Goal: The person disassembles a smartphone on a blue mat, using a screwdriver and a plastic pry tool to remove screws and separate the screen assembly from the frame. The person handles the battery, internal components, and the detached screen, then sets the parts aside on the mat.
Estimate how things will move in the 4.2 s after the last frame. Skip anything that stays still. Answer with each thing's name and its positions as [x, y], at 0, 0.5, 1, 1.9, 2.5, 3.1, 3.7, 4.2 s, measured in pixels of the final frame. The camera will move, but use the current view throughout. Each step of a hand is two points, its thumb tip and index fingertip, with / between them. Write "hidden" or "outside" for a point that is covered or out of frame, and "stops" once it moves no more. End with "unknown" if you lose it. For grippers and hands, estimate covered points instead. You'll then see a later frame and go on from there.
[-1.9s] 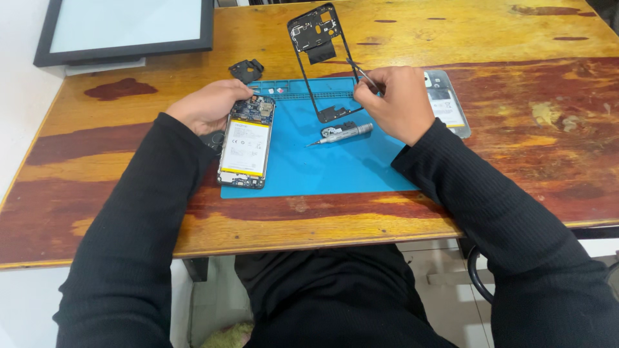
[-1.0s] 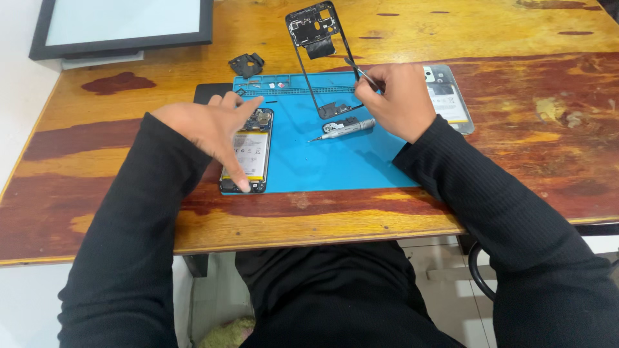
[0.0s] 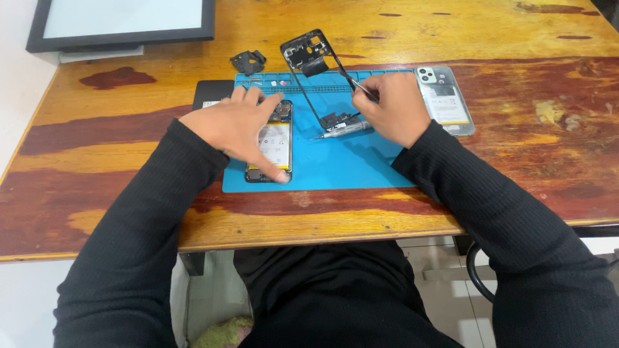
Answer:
black phone midframe: [322, 80] [299, 93] [289, 122] [300, 141] [301, 141] [274, 111] stops
metal pry tool: [362, 88] [347, 102] [329, 114] [324, 125] [326, 125] [317, 157] [350, 127] [358, 121]
silver precision screwdriver: [344, 130] [344, 130] [344, 130] [344, 130] [344, 130] [344, 130] [340, 134] [328, 151]
left hand: [275, 186]/[267, 102] [253, 49]/[268, 38] [273, 55]/[296, 75] [307, 85]/[307, 103] [308, 84]/[306, 106] [270, 50]/[277, 76] [267, 53]/[273, 76] [269, 55]/[275, 78]
right hand: [358, 92]/[361, 98] [343, 107]/[338, 114] [326, 122]/[335, 132] [326, 128]/[330, 123] [327, 126]/[333, 121] [319, 166]/[309, 159] [355, 140]/[352, 127] [354, 134]/[361, 119]

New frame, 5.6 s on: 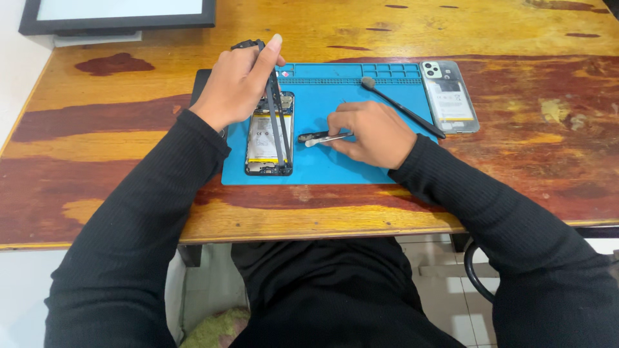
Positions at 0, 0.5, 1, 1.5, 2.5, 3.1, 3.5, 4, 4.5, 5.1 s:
opened phone body with battery: [269, 134] [269, 134] [269, 134] [269, 134] [269, 134] [269, 134] [269, 134] [269, 134] [278, 135] [287, 143]
black phone midframe: [277, 105] [277, 106] [277, 106] [277, 108] [284, 117] [323, 136] [322, 130] [330, 93] [337, 100] [342, 89]
metal pry tool: [329, 139] [347, 103] [351, 104] [343, 102] [330, 116] [358, 63] [362, 55] [356, 79] [354, 76] [331, 151]
small black speaker module: [315, 136] [328, 102] [333, 108] [331, 101] [342, 88] stops
left hand: [275, 44]/[278, 71] [276, 44]/[278, 70] [276, 46]/[278, 69] [277, 47]/[281, 72] [277, 44]/[304, 71] [319, 74]/[344, 90] [304, 69]/[326, 76] [285, 47]/[297, 50] [269, 187]/[287, 85] [289, 191]/[269, 104]
right hand: [333, 144]/[337, 134] [340, 107]/[349, 102] [343, 110]/[348, 103] [340, 107]/[343, 101] [330, 124]/[334, 118] [366, 75]/[369, 75] [363, 66]/[368, 74] [349, 91]/[358, 101] [352, 85]/[368, 96] [321, 170]/[329, 160]

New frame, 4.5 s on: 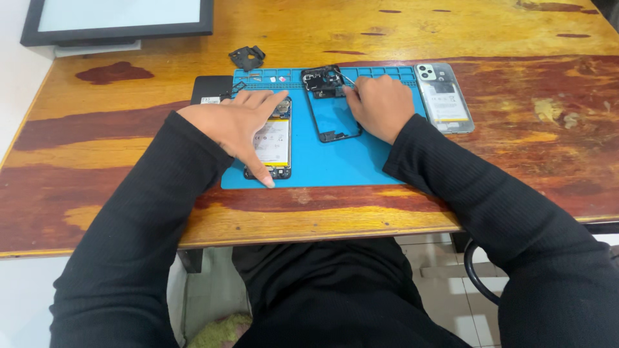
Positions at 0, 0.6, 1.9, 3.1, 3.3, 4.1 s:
opened phone body with battery: [272, 139] [281, 146] [290, 130] [293, 131] [295, 132] [300, 147]
metal pry tool: [348, 80] [326, 154] [318, 164] [321, 134] [322, 127] [333, 133]
left hand: [267, 191]/[282, 91] [287, 194]/[265, 110] [250, 130]/[244, 122] [244, 113]/[233, 107] [262, 143]/[259, 100] [245, 123]/[248, 115]
right hand: [346, 89]/[362, 99] [318, 173]/[325, 163] [312, 180]/[333, 161] [316, 155]/[326, 124] [316, 163]/[331, 118] [330, 170]/[335, 126]

